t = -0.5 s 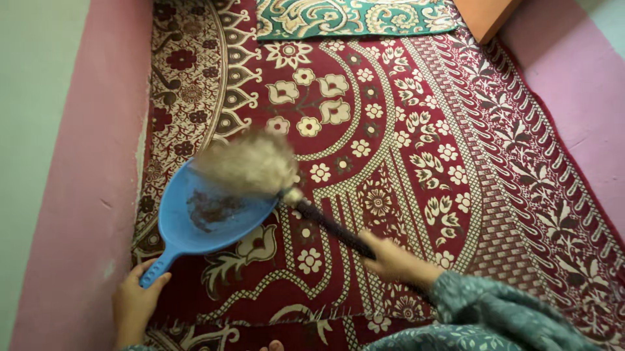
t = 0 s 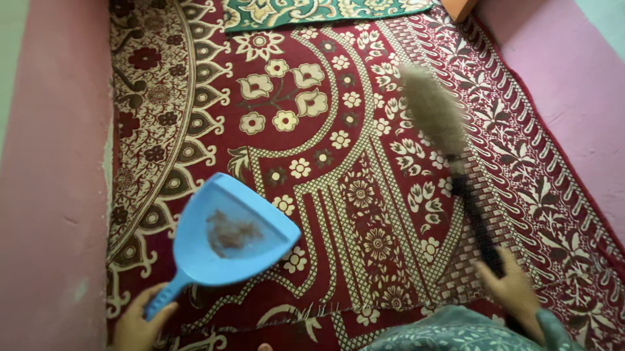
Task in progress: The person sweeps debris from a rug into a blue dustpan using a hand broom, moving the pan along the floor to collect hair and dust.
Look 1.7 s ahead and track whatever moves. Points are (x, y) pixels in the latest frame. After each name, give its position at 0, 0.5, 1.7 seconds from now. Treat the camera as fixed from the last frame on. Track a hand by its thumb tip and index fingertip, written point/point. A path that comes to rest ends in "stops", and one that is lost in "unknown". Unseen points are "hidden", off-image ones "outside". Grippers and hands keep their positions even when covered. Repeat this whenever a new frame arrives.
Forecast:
blue plastic dustpan: (230, 237) (255, 231) (211, 205)
straw hand broom with black handle: (456, 168) (326, 227) (299, 205)
left hand: (173, 304)/(162, 286) (203, 279)/(197, 259) (173, 253)/(162, 238)
right hand: (471, 269)/(479, 256) (392, 313)/(387, 288) (378, 274)/(369, 258)

